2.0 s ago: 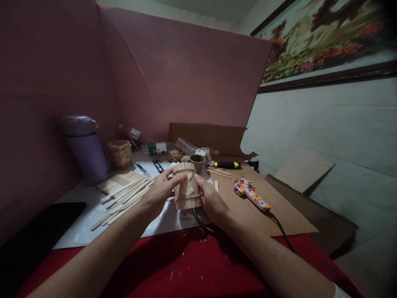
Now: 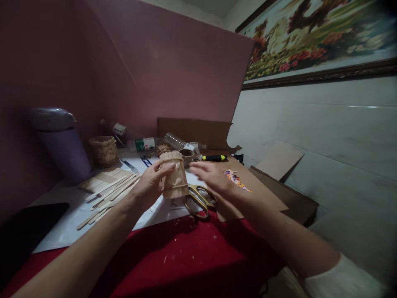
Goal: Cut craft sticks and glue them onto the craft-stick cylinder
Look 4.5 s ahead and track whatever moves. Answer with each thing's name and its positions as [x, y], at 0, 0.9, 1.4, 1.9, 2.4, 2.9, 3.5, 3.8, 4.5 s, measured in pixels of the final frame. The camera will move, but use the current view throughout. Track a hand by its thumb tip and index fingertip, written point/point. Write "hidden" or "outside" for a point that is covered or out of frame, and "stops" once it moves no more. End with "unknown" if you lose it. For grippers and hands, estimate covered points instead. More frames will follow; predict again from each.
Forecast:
craft-stick cylinder with twine bands: [174, 175] [172, 174] [178, 180] stops
floral-patterned hot glue gun: [236, 180] [244, 169] [236, 175] [218, 174] [213, 173] stops
left hand: [177, 164]/[178, 160] [172, 163]/[177, 165] [180, 169]/[184, 168] [183, 172]/[189, 169] stops
right hand: [191, 168]/[188, 170] [240, 168]/[241, 170] [232, 183]/[232, 198] [214, 184]/[224, 204] [210, 184]/[224, 205] [209, 182]/[223, 204] stops

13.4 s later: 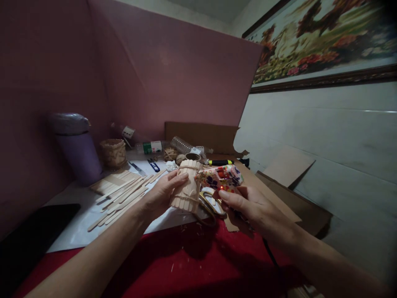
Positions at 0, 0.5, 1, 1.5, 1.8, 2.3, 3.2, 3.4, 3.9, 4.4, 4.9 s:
floral-patterned hot glue gun: [223, 180] [226, 179] [224, 180] [227, 176] [227, 176] [249, 163] [243, 191] stops
left hand: [190, 175]/[195, 174] [191, 175]/[195, 174] [191, 175]/[195, 174] [192, 176]/[196, 174] [192, 176]/[196, 173] [191, 175]/[193, 176] [183, 168]/[191, 167] [182, 167]/[188, 165] [182, 170]/[174, 162] [182, 174]/[179, 175] [184, 173]/[181, 172]
right hand: [217, 190]/[228, 211] [218, 189]/[231, 213] [218, 189]/[231, 213] [220, 186]/[230, 209] [219, 185]/[232, 209] [240, 168]/[241, 183] [190, 186]/[192, 165] [177, 190]/[180, 163] [183, 185]/[185, 164] [185, 190]/[186, 167] [186, 192]/[186, 168]

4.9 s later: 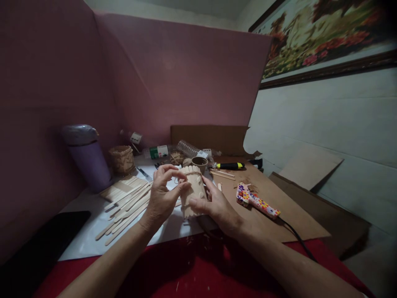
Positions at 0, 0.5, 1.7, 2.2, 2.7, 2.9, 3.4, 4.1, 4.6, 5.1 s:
left hand: [188, 181]/[186, 180] [187, 179]/[183, 183] [189, 179]/[185, 185] [191, 180]/[185, 185] [191, 180]/[184, 184] [186, 175]/[181, 176] [191, 181]/[179, 165] [189, 178]/[181, 167] [188, 177]/[182, 167] [191, 187]/[185, 169]
right hand: [190, 202]/[191, 174] [188, 202]/[194, 173] stops

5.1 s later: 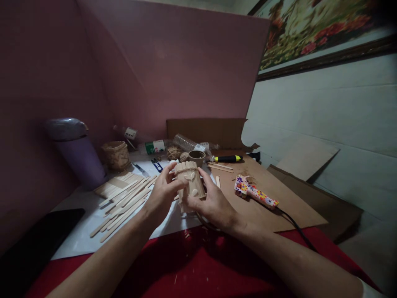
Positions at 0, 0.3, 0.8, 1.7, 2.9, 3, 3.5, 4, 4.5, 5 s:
left hand: [187, 180]/[181, 162] [185, 182]/[182, 162] [187, 182]/[186, 165] [188, 181]/[189, 165] [188, 180]/[189, 166] [187, 180]/[190, 166] [188, 180]/[190, 165] [188, 178]/[190, 165] [185, 175]/[181, 173] [185, 180]/[187, 182]
right hand: [184, 199]/[194, 166] [184, 200]/[193, 166] [184, 200]/[193, 166] [184, 199]/[189, 168] [183, 199]/[190, 167] [183, 199]/[190, 167] [183, 198]/[191, 166] [183, 199]/[191, 166] [185, 195]/[196, 165] [188, 194]/[204, 160]

